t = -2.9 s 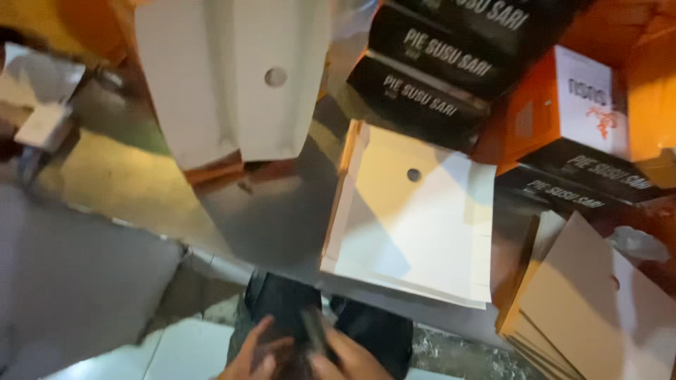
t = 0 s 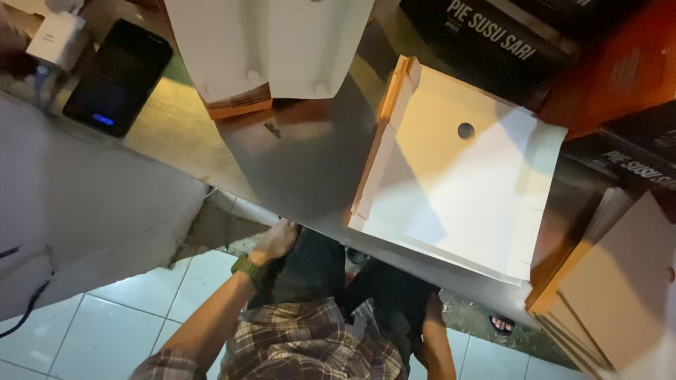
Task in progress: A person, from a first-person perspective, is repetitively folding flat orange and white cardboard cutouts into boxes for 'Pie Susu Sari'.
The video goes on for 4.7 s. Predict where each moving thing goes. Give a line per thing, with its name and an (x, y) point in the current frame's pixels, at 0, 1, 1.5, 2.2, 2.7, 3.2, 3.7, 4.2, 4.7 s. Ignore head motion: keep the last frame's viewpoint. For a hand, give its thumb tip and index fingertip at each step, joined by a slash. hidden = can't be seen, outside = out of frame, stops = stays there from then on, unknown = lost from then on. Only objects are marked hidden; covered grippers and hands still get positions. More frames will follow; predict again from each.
black smartphone: (118, 78) (128, 68) (123, 71) (174, 93) (174, 93) hidden hidden hidden hidden
orange and white cardboard box cutout: (456, 174) (456, 174) (456, 174) (456, 174) (457, 172) (490, 168) (422, 222) (458, 273) (486, 273)
left hand: (300, 237)/(295, 228) (149, 97)/(92, 40) (160, 99)/(63, 33) (386, 260)/(392, 247) (436, 287)/(447, 275) (418, 240)/(419, 243) (372, 179)/(368, 151) (386, 218)/(394, 209) (403, 231)/(405, 235)
right hand: (435, 293)/(422, 299) (389, 291)/(382, 288) (391, 291)/(382, 288) (453, 263)/(462, 236) (454, 234)/(446, 225) (546, 264)/(540, 247) (437, 291)/(433, 284) (447, 238)/(453, 230) (445, 246)/(449, 241)

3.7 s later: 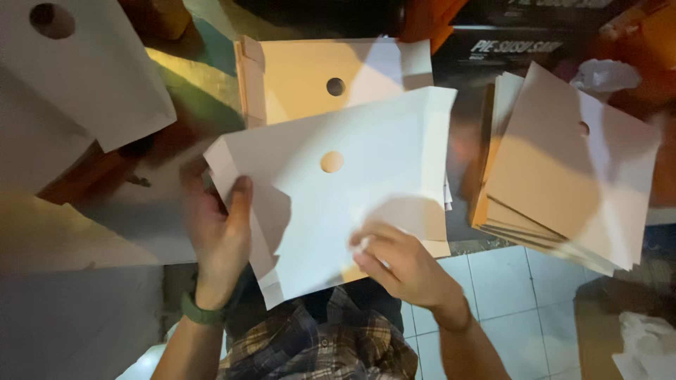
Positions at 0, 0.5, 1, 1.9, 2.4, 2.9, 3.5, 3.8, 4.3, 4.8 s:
orange and white cardboard box cutout: (336, 195) (387, 227) (410, 215) (400, 225) (390, 235) (382, 238) (387, 245) (400, 230) (402, 227) (392, 231)
left hand: (241, 188)/(221, 162) (274, 220)/(279, 206) (295, 225)/(303, 225) (313, 230)/(308, 220) (300, 225)/(301, 222) (304, 228)/(304, 220) (308, 232)/(312, 234) (276, 227)/(285, 229) (296, 237)/(299, 235) (297, 243)/(302, 237)
right hand: (355, 265)/(352, 258) (320, 219)/(320, 210) (327, 225)/(331, 218) (312, 220)/(319, 222) (314, 226)/(319, 229) (317, 219)/(318, 221) (320, 205)/(338, 202) (308, 233)/(311, 228) (317, 243)/(325, 226) (321, 239)/(323, 228)

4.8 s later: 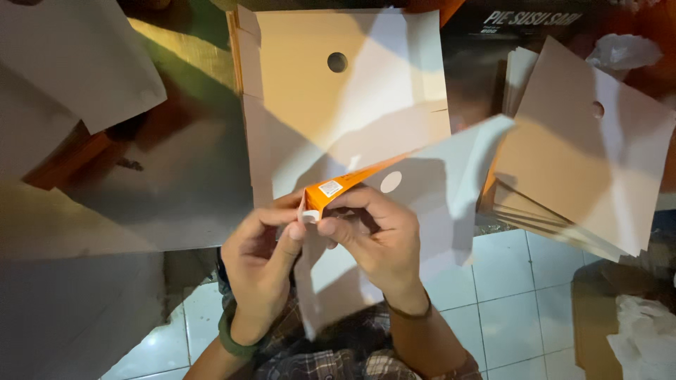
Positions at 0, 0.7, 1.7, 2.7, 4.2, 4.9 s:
orange and white cardboard box cutout: (396, 216) (371, 236) (348, 189) (308, 229) (350, 184) (376, 157)
left hand: (299, 230)/(305, 224) (301, 269)/(314, 218) (190, 226)/(276, 177) (219, 251)/(286, 218) (225, 193)/(240, 189) (305, 192)/(295, 171)
right hand: (324, 226)/(326, 214) (299, 263)/(293, 250) (287, 256)/(284, 200) (288, 278)/(299, 218) (465, 188)/(463, 194) (413, 151)/(412, 131)

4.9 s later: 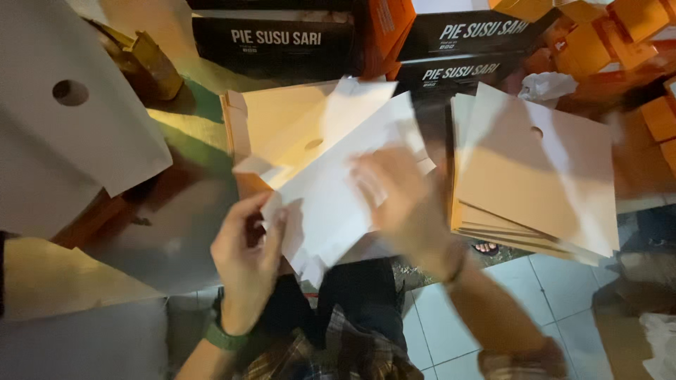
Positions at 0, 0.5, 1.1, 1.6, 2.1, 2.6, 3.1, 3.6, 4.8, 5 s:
orange and white cardboard box cutout: (333, 185) (353, 176) (359, 177) (363, 182) (358, 183) (345, 185) (339, 177) (341, 176) (335, 175) (342, 175)
left hand: (281, 220)/(272, 205) (284, 244)/(283, 249) (293, 241)/(292, 252) (286, 243)/(285, 256) (279, 241)/(280, 263) (281, 248)/(283, 256) (288, 249)/(283, 240) (283, 251)/(280, 251) (262, 238)/(273, 247) (268, 239)/(277, 239)
right hand: (357, 176)/(355, 161) (302, 229)/(303, 219) (305, 237)/(304, 232) (302, 237)/(304, 231) (294, 244)/(293, 239) (295, 231)/(298, 222) (288, 235)/(288, 231) (289, 236)/(292, 236) (281, 239)/(280, 235) (284, 242)/(284, 242)

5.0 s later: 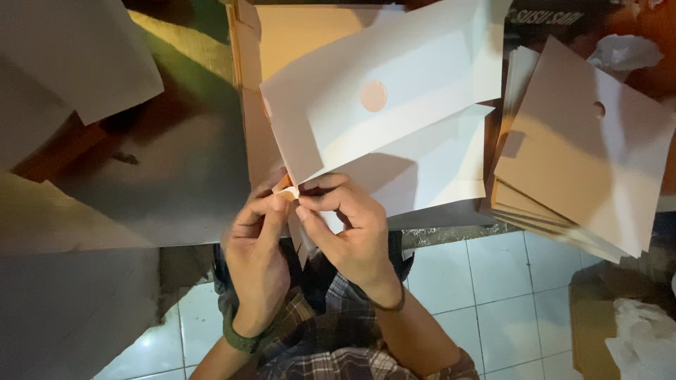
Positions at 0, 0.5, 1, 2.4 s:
orange and white cardboard box cutout: (386, 135) (387, 142) (349, 162) (347, 109)
left hand: (283, 204)/(295, 205) (288, 216)/(292, 213) (301, 259)/(298, 227) (262, 205)/(252, 171)
right hand: (303, 211)/(303, 210) (302, 213)/(304, 202) (301, 248)/(300, 249) (304, 225)/(306, 227)

